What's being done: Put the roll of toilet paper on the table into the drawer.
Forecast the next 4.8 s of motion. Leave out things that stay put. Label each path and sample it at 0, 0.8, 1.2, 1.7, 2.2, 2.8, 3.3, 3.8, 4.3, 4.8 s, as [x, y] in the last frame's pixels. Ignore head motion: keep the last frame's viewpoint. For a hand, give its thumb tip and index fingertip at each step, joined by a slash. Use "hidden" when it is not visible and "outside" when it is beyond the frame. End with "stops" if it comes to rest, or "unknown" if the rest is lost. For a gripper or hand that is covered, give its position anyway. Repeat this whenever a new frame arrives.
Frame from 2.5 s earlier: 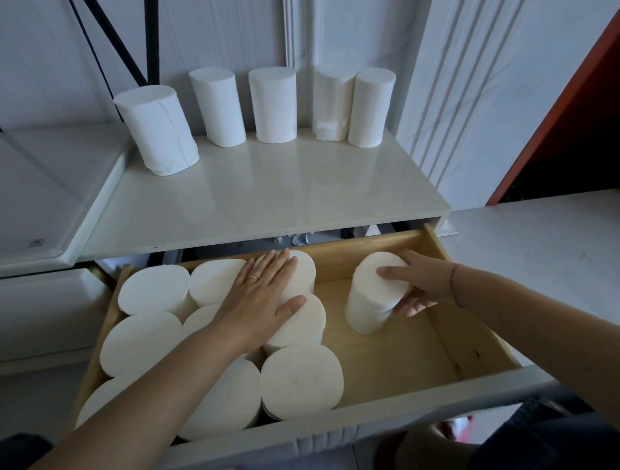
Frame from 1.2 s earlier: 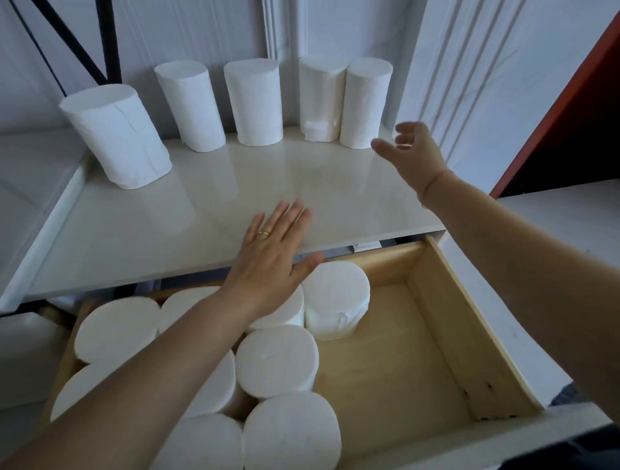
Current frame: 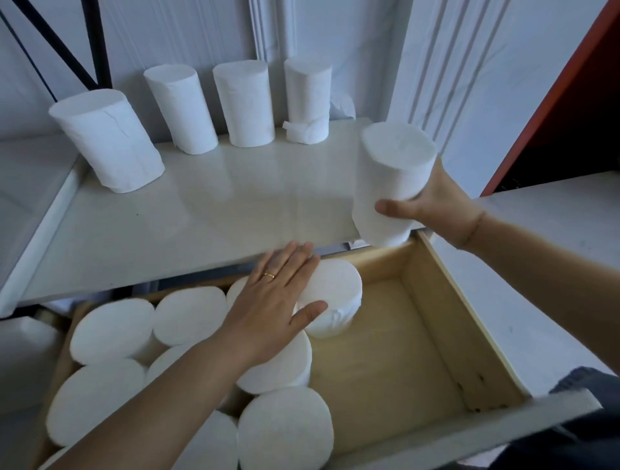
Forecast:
white toilet paper roll: [391, 184] [389, 305] [396, 336] [344, 356] [351, 348] stops
white toilet paper roll with a loose end: [307, 100] [307, 100] [307, 100] [307, 100] [307, 100] [308, 99] [327, 139] [431, 248] [396, 295] [403, 303]
left hand: [322, 297]/[315, 247] [325, 341]/[318, 282] [322, 345]/[317, 285] [322, 343]/[316, 285] [307, 263]/[296, 213] [300, 223]/[295, 187] [295, 226]/[287, 195] [330, 306]/[319, 253] [341, 329]/[333, 275] [339, 325]/[334, 275]
right hand: [373, 204]/[392, 145] [382, 303]/[391, 246] [387, 310]/[396, 287] [355, 333]/[357, 343] [339, 170]/[355, 167] [293, 95]/[329, 72] [318, 141]/[345, 104] [428, 265]/[455, 180] [405, 311]/[410, 261] [382, 285]/[378, 258]

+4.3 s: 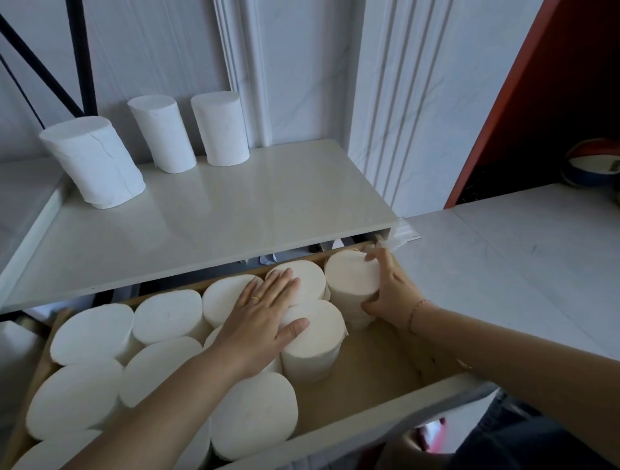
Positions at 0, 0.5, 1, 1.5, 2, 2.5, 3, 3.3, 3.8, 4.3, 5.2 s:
white toilet paper roll with a loose end: [353, 285] [359, 291] [376, 367] [333, 389] stops
white toilet paper roll: [93, 162] [93, 162] [93, 162] [93, 162] [93, 162] [93, 162] [78, 171] [92, 180] [299, 212] [352, 263] [342, 269]
left hand: [303, 313]/[297, 269] [303, 312]/[298, 269] [300, 316]/[295, 273] [301, 318]/[296, 273] [237, 280]/[229, 239] [122, 255]/[113, 224] [122, 254]/[118, 231] [116, 263]/[115, 236] [241, 279]/[234, 241] [352, 258]/[322, 229] [316, 264]/[306, 227]
right hand: [364, 301]/[366, 256] [342, 278]/[339, 257] [371, 337]/[380, 345] [337, 371]/[345, 371] [272, 255]/[298, 269] [96, 185]/[140, 145] [68, 177]/[103, 139] [76, 186]/[109, 134] [301, 229]/[317, 168] [348, 269]/[355, 218] [334, 225]/[337, 203]

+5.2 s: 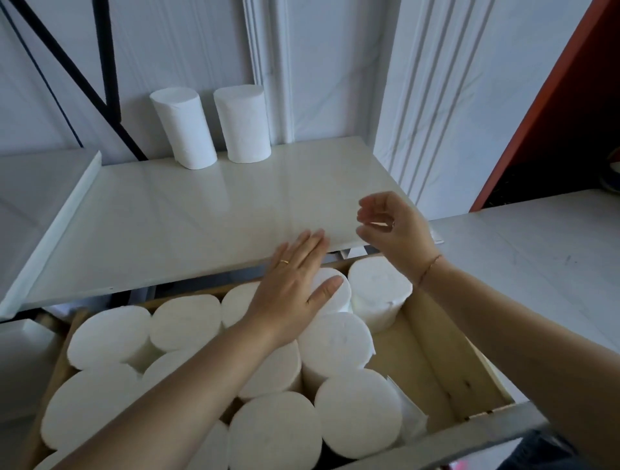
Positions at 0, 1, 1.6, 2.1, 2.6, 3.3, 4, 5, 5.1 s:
white toilet paper roll: [243, 123] [237, 127] [306, 206] [413, 307] [398, 320] [387, 319] stops
white toilet paper roll: [184, 128] [184, 128] [184, 128] [184, 128] [184, 128] [184, 128] [184, 128] [239, 211] [247, 220]
left hand: [338, 273]/[327, 232] [243, 223]/[240, 203] [269, 230]/[248, 197] [404, 278]/[392, 250] [395, 310]/[371, 268] [304, 256]/[288, 212] [205, 232]/[195, 204] [169, 196]/[195, 185] [190, 176]/[241, 182]
right hand: [357, 230]/[361, 207] [222, 123]/[251, 105] [297, 216]/[304, 173] [427, 262]/[406, 247] [404, 305]/[399, 277] [334, 250]/[335, 223] [166, 133]/[206, 107] [235, 213]/[249, 174] [248, 199]/[254, 186]

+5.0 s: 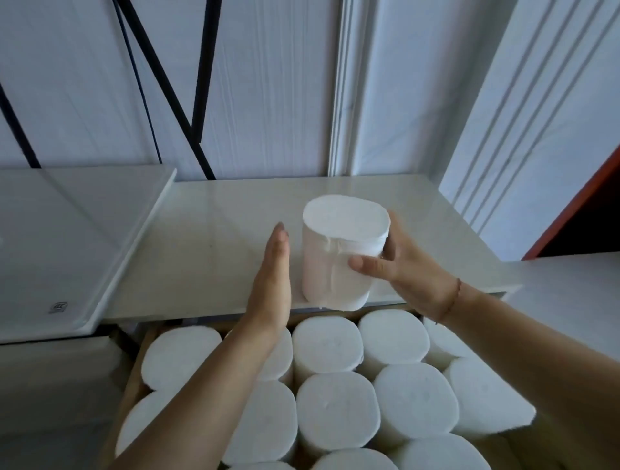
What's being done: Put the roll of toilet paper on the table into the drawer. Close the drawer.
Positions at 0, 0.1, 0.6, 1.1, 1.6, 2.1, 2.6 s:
white toilet paper roll: [342, 252] [359, 267] [599, 440] [601, 466] outside outside outside
left hand: [284, 233]/[294, 217] [314, 216]/[356, 225] outside/[571, 339] outside/[597, 405] outside/[558, 440] outside/[443, 429] outside
right hand: [348, 258]/[352, 213] [376, 249]/[361, 228] [619, 347]/[570, 352] outside/[575, 397] outside/[553, 444] outside/[459, 469] outside

